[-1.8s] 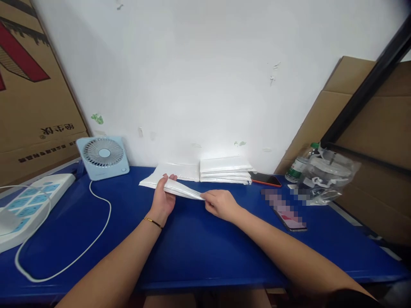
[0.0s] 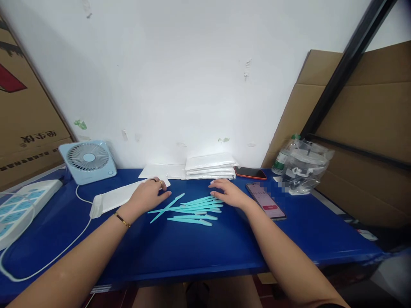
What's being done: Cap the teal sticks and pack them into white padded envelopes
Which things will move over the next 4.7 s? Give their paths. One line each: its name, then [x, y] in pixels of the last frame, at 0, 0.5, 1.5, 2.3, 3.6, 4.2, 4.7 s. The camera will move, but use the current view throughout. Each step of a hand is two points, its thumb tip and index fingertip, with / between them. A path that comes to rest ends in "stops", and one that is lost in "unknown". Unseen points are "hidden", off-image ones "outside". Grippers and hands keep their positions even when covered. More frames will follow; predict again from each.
left hand: [171, 193]/[165, 191] [191, 197]/[192, 199] [196, 193]/[195, 197] [198, 198]/[193, 205] [192, 194]/[192, 192] [198, 202]/[193, 203] [200, 209]/[197, 206]
right hand: [212, 193]/[207, 188] [208, 198]/[207, 194] [211, 199]/[211, 198] [212, 206]/[213, 205] [212, 194]/[212, 193] [213, 202]/[215, 200] [220, 214]/[221, 210]

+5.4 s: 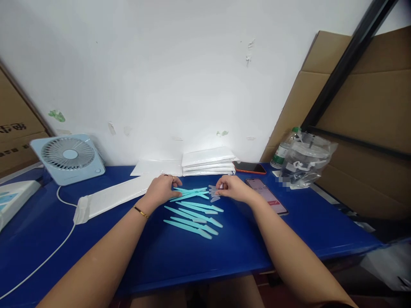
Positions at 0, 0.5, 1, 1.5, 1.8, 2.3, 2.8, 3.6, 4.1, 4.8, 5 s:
teal stick: hidden [198, 214] [198, 214] [198, 214] [198, 214] [198, 216] [195, 199] hidden hidden hidden hidden
teal stick: hidden [194, 224] [194, 224] [194, 224] [194, 224] [194, 224] [194, 224] [194, 224] [196, 220] [188, 191] hidden
left hand: [181, 192]/[179, 188] [192, 199]/[190, 202] [195, 196]/[193, 198] [197, 194]/[194, 197] [191, 193]/[188, 196] [193, 210]/[192, 206] [191, 197]/[188, 200] [194, 200]/[192, 202] [195, 221]/[193, 221] [187, 194]/[184, 193] [194, 223]/[191, 217]
right hand: [217, 193]/[219, 190] [217, 202]/[217, 201] [215, 194]/[215, 194] [209, 196]/[209, 193] [216, 188]/[217, 189] [216, 193]/[215, 194] [215, 204]/[216, 203] [204, 203]/[204, 204] [214, 188]/[211, 188] [210, 190]/[211, 189] [214, 188]/[214, 189]

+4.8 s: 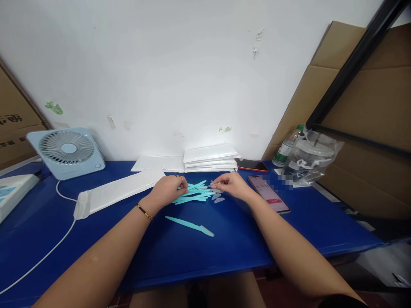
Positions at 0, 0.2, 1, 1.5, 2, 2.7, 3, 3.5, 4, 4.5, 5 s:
bunch of teal sticks: [195, 192] [195, 192] [195, 192] [195, 192] [195, 192] [200, 201] [199, 207] [194, 210] stops
teal stick: [189, 225] [190, 225] [189, 182] [190, 183] [192, 184] [197, 184] hidden hidden hidden hidden hidden
clear plastic cap: hidden hidden [213, 176] [211, 180] [208, 183] [209, 180] hidden hidden hidden hidden hidden
left hand: [188, 190]/[185, 190] [196, 220]/[193, 214] [190, 182]/[190, 190] [191, 185]/[192, 186] [194, 186]/[194, 188] [198, 212]/[201, 196] [200, 213]/[200, 203] [191, 191]/[190, 195] [186, 189]/[187, 190] [189, 187]/[189, 190] [197, 204]/[193, 204]
right hand: [212, 187]/[213, 186] [216, 185]/[216, 186] [220, 177]/[217, 174] [214, 177]/[211, 181] [209, 180]/[207, 183] [210, 182]/[208, 180] [213, 183]/[209, 180] [217, 181]/[213, 180] [215, 183]/[212, 180] [209, 186]/[207, 182] [218, 186]/[216, 186]

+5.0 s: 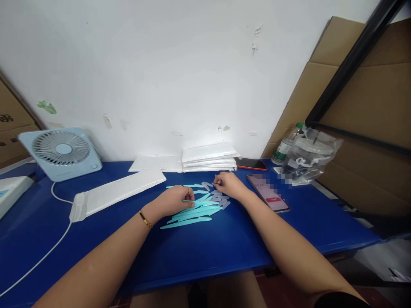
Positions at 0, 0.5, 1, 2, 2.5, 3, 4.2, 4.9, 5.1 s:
left hand: [196, 204]/[192, 204] [188, 183]/[185, 191] [190, 182]/[188, 185] [190, 192]/[187, 193] [190, 190]/[187, 191] [193, 200]/[194, 195] [186, 184]/[185, 189] stops
right hand: [217, 185]/[215, 185] [214, 181]/[209, 182] [205, 185]/[200, 182] [211, 189]/[207, 189] [212, 187]/[207, 188] [222, 188]/[217, 188] [214, 189]/[212, 186] [215, 186]/[211, 185] [213, 181]/[210, 181]

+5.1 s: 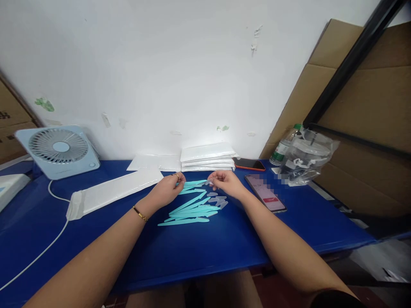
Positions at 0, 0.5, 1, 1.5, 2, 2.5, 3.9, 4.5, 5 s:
left hand: [185, 182]/[184, 186] [185, 186]/[185, 182] [190, 197]/[191, 199] [193, 196]/[194, 195] [187, 199]/[190, 200] [184, 194]/[188, 198] [187, 197]/[186, 199] [197, 207]/[194, 205] [187, 198]/[184, 200]
right hand: [211, 181]/[208, 181] [208, 184]/[208, 183] [209, 194]/[208, 193] [213, 188]/[210, 188] [216, 196]/[217, 194] [210, 194]/[210, 193] [213, 194]/[208, 195] [220, 199]/[217, 199] [218, 196]/[212, 195]

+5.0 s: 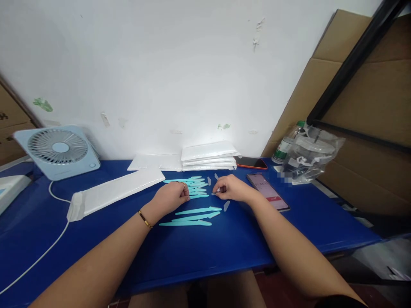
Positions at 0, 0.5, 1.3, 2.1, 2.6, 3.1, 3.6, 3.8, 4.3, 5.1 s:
teal stick: [186, 223] [186, 223] [186, 223] [186, 223] [186, 223] [186, 223] [186, 223] [186, 223] [186, 223] [190, 189]
teal stick: [196, 217] [196, 217] [196, 217] [196, 217] [196, 217] [196, 217] [194, 200] [194, 199] [195, 199] hidden
teal stick: [198, 210] [198, 210] [198, 210] [191, 194] [192, 192] [195, 194] hidden hidden hidden hidden
clear plastic cap: [227, 205] [227, 205] [227, 205] [218, 202] [211, 190] hidden hidden hidden hidden hidden
clear plastic cap: [209, 181] [209, 181] [209, 181] [209, 181] [209, 181] [209, 181] [218, 192] [214, 197] [209, 198] hidden
left hand: [189, 197]/[185, 200] [188, 197]/[185, 199] [196, 203]/[194, 200] [184, 196]/[182, 198] [185, 193]/[184, 195] [197, 200]/[195, 196] [193, 201]/[190, 201] [193, 200]/[190, 202] [193, 200]/[192, 202] [193, 192]/[192, 196]
right hand: [220, 195]/[214, 195] [214, 195]/[208, 194] [220, 199]/[217, 196] [221, 207]/[217, 201] [217, 191]/[213, 193] [209, 181]/[206, 181] [223, 191]/[219, 191] [221, 197]/[217, 196] [208, 202]/[208, 196] [216, 176]/[216, 176]

